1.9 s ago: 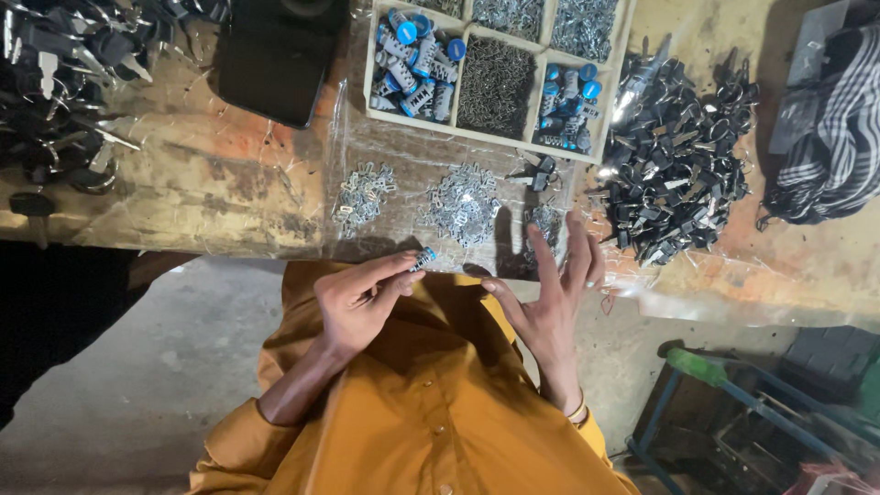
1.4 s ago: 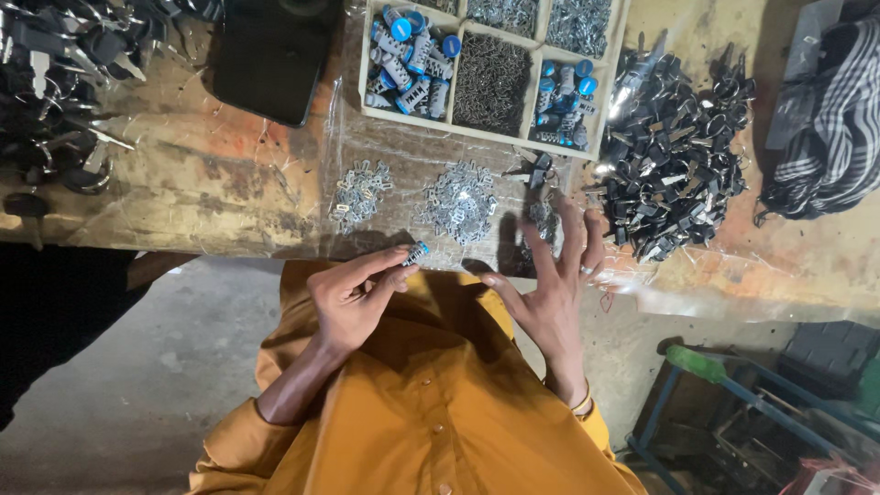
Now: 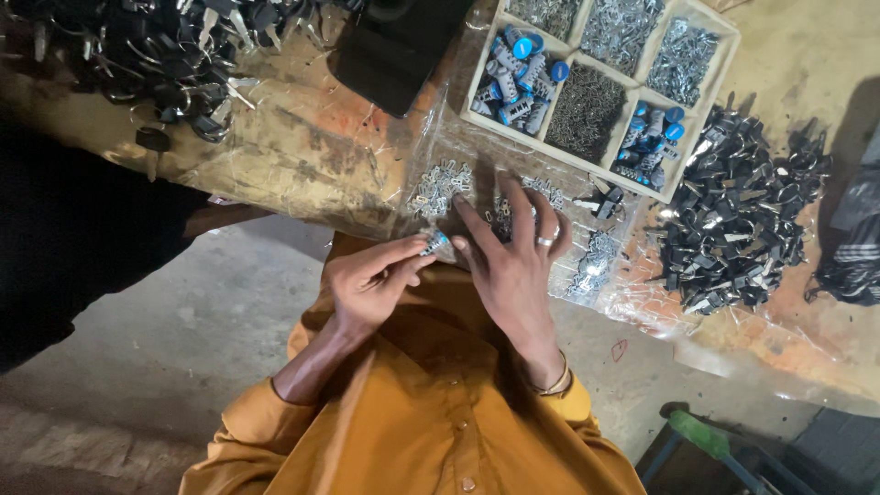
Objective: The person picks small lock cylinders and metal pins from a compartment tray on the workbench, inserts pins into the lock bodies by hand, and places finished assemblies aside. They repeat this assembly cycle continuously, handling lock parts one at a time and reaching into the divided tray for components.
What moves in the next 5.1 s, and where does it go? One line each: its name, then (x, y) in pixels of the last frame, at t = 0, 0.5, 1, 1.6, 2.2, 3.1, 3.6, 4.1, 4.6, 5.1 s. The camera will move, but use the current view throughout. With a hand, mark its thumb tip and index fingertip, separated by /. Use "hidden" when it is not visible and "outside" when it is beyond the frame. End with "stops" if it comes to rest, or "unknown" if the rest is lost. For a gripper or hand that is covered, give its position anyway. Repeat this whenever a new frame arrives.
blue-capped lock cylinder: (435, 243) (437, 243) (439, 246) (462, 259) (448, 250) (464, 255) (483, 287) (484, 273) (480, 279) hidden
black-headed keys on a ring: (602, 202) (602, 202) (602, 202) (602, 202) (602, 202) (602, 202) (602, 202) (587, 273) (532, 285) hidden
left hand: (416, 258)/(419, 242) (421, 259)/(422, 241) (422, 262)/(424, 245) (445, 271)/(447, 255) (434, 265)/(435, 248) (447, 272)/(453, 259) (479, 293)/(485, 276) (480, 279)/(486, 261) (479, 287)/(478, 266) (486, 271)/(476, 248)
right hand: (463, 243)/(467, 215) (464, 274)/(473, 253) (472, 278)/(470, 266) (470, 276)/(486, 260) (476, 276)/(479, 266) (468, 275)/(487, 261) (546, 246)/(565, 222) (575, 271)/(586, 261) (494, 285)/(500, 268) unknown

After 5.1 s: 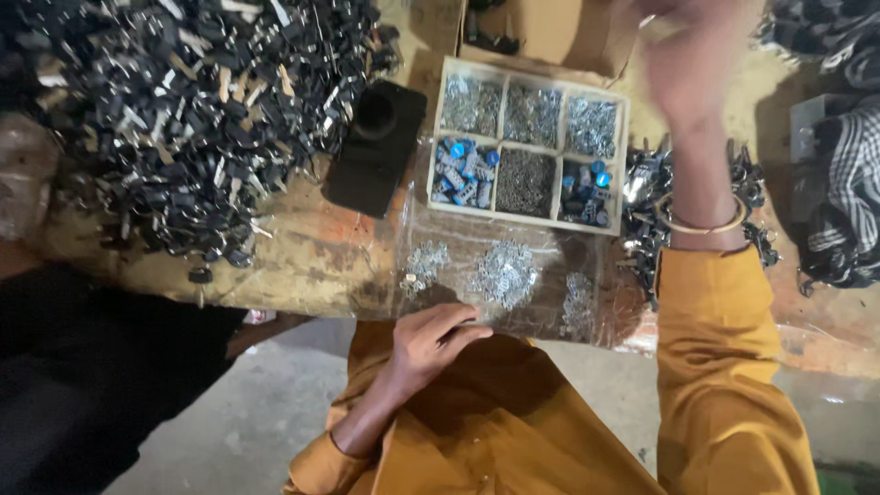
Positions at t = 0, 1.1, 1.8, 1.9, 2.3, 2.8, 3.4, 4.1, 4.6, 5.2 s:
blue-capped lock cylinder: hidden hidden (564, 197) (554, 198) (506, 185) (523, 195) (521, 184) (519, 186) (517, 195) (522, 187)
black-headed keys on a ring: hidden hidden (649, 251) (662, 252) (575, 255) (578, 252) hidden hidden hidden hidden
left hand: (485, 332)/(470, 313) (538, 214)/(558, 196) (561, 204)/(572, 192) (550, 202)/(569, 188) (520, 201)/(519, 184) (525, 203)/(524, 184) (515, 198)/(520, 172) (512, 201)/(514, 175) (515, 208)/(515, 186) (513, 201)/(514, 179)

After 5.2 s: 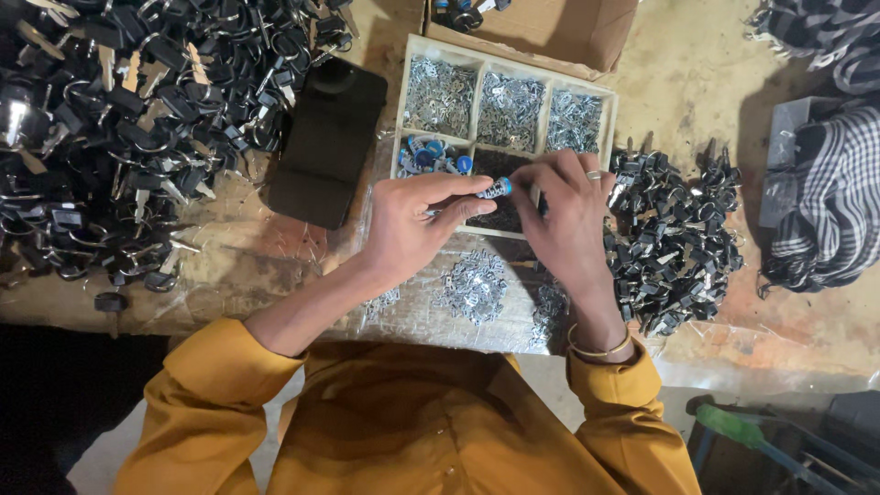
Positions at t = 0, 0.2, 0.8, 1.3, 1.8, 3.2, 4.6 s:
left hand: (483, 204)/(486, 180) (484, 206)/(487, 181) (490, 212)/(485, 187) (487, 210)/(483, 188) (489, 213)/(486, 192) (485, 208)/(489, 184) (484, 213)/(482, 198)

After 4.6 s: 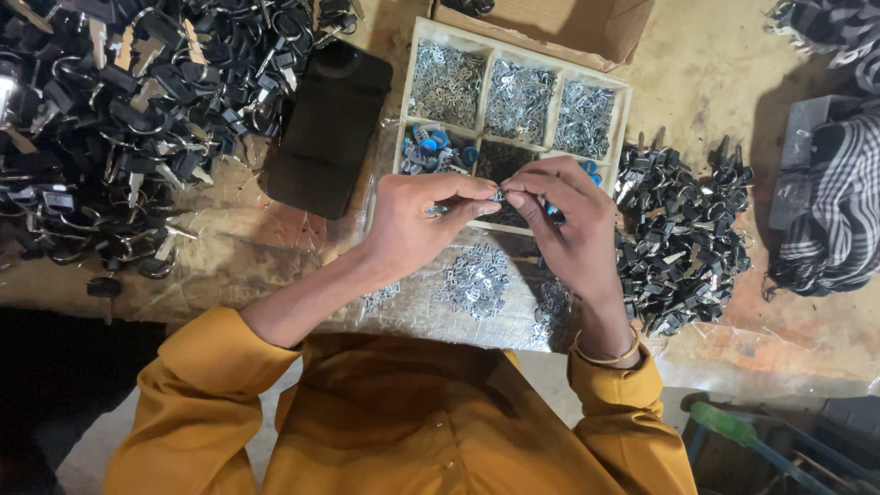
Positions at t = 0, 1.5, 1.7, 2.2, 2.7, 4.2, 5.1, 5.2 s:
blue-capped lock cylinder: (498, 195) (500, 196) (506, 194) (506, 197) (504, 197) (441, 318) (462, 333) (462, 332)
left hand: (489, 206)/(487, 190) (487, 205)/(489, 192) (484, 205)/(486, 190) (490, 205)/(488, 192) (488, 206)/(488, 191) (432, 327)/(432, 308) (451, 346)/(450, 330) (450, 346)/(450, 331)
right hand: (509, 196)/(511, 181) (518, 198)/(522, 185) (537, 191)/(545, 180) (526, 195)/(528, 184) (524, 197)/(518, 185) (514, 338)/(548, 303) (478, 345)/(488, 320) (476, 345)/(490, 321)

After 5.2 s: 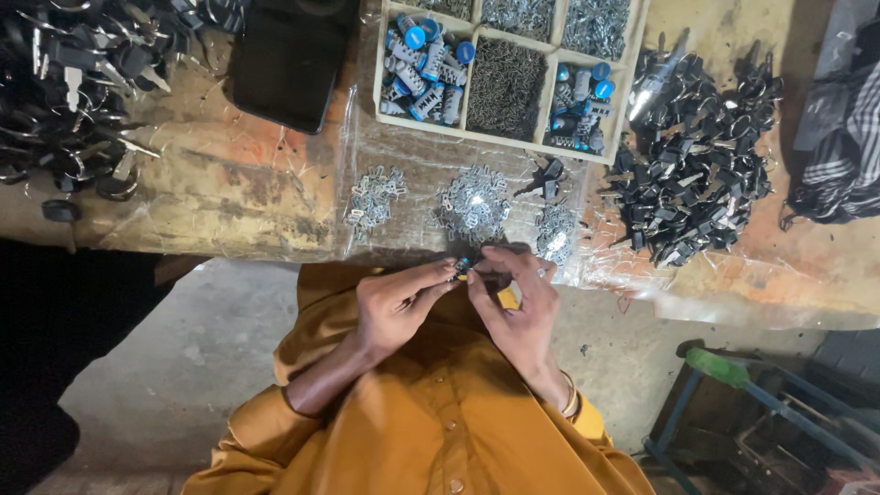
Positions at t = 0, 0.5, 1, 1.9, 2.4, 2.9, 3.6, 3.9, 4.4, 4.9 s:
blue-capped lock cylinder: (459, 267) (460, 270) (463, 270) (454, 268) (457, 266) (425, 259) (459, 265) (461, 266) (463, 264) (393, 253)
left hand: (447, 282)/(447, 266) (448, 283)/(449, 269) (450, 283)/(452, 268) (440, 280)/(441, 267) (446, 279)/(445, 263) (417, 273)/(414, 258) (448, 279)/(447, 262) (450, 281)/(448, 264) (445, 280)/(451, 266) (382, 267)/(378, 255)
right hand: (474, 279)/(488, 254) (473, 285)/(474, 272) (473, 279)/(477, 271) (501, 291)/(505, 283) (471, 277)/(481, 267) (459, 283)/(461, 265) (474, 276)/(476, 267) (478, 275)/(480, 267) (470, 281)/(493, 261) (425, 232)/(423, 198)

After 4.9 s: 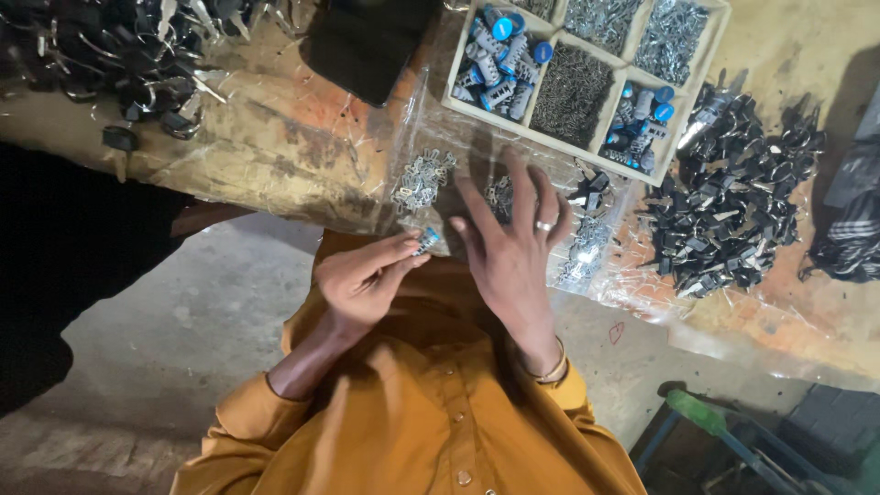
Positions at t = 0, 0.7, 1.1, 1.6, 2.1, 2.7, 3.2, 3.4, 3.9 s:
blue-capped lock cylinder: (425, 241) (469, 257) (476, 259) (487, 275) (473, 262) (476, 260) (479, 258) (485, 261) (475, 259)
left hand: (412, 253)/(411, 240) (456, 268)/(456, 251) (459, 271)/(464, 255) (469, 287)/(473, 274) (456, 271)/(459, 256) (458, 270)/(463, 254) (463, 268)/(467, 252) (459, 277)/(471, 263) (459, 274)/(462, 254)
right hand: (460, 225)/(465, 191) (503, 270)/(511, 261) (484, 274)/(494, 257) (557, 286)/(571, 274) (531, 298)/(571, 275) (536, 287)/(538, 276) (490, 274)/(493, 259) (486, 281)/(504, 269) (527, 289)/(538, 281)

